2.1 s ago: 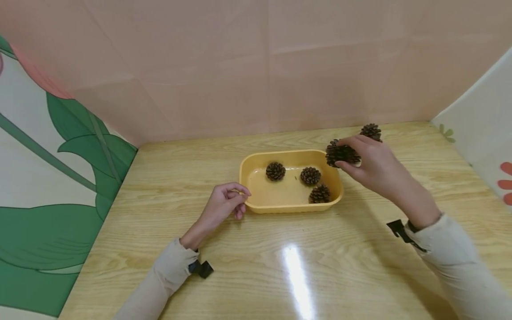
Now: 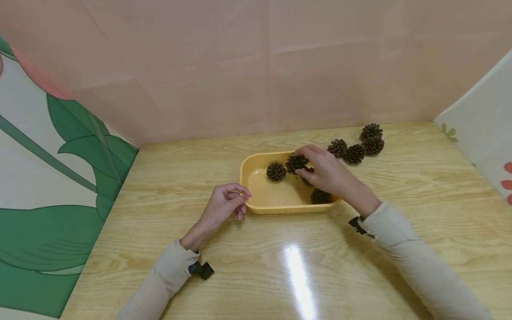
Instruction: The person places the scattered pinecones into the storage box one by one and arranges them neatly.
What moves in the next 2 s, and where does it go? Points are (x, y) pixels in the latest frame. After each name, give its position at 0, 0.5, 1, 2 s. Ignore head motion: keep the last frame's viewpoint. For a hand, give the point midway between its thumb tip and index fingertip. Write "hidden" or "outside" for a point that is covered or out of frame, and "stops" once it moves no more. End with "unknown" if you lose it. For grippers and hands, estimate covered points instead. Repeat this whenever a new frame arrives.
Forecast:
right hand: (304, 163) (302, 165) (302, 167) (334, 146)

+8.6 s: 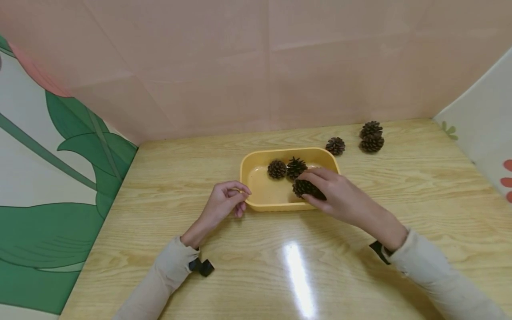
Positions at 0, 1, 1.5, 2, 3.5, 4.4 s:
brown pinecone: (305, 188) (300, 195) (280, 197) stops
right hand: (310, 189) (308, 191) (309, 192) (315, 183) (342, 146) (342, 147)

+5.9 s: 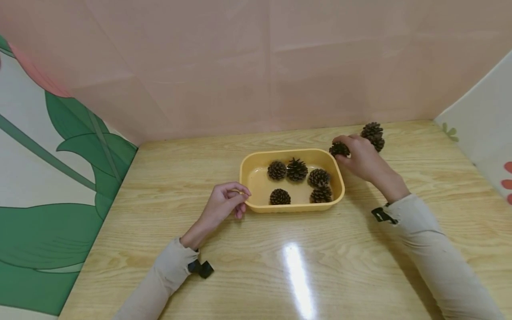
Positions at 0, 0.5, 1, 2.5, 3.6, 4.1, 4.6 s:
brown pinecone: (339, 149) (341, 145) (337, 148) (324, 166) (311, 184) (307, 188) (305, 191)
right hand: (344, 149) (346, 144) (342, 147) (329, 166) (316, 184) (312, 188) (311, 190)

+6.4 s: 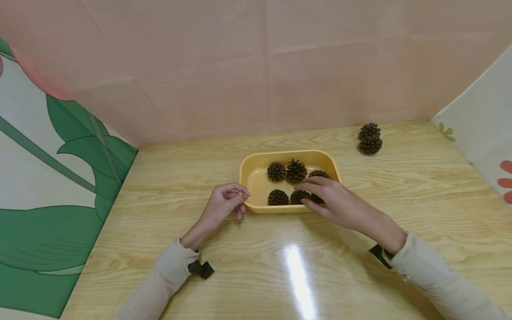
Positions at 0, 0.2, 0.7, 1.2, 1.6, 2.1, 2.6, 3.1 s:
right hand: (308, 194) (309, 194) (310, 190) (319, 180) (327, 170) (338, 156) (351, 145) (361, 141)

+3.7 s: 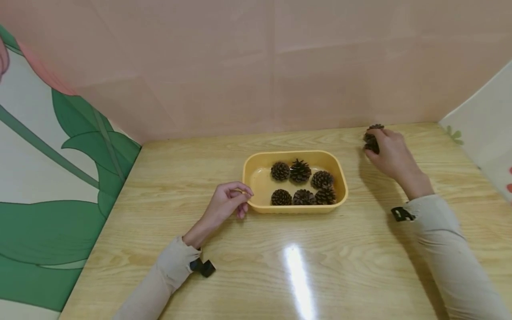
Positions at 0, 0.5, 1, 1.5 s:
right hand: (377, 141) (383, 146) (385, 149) (381, 145)

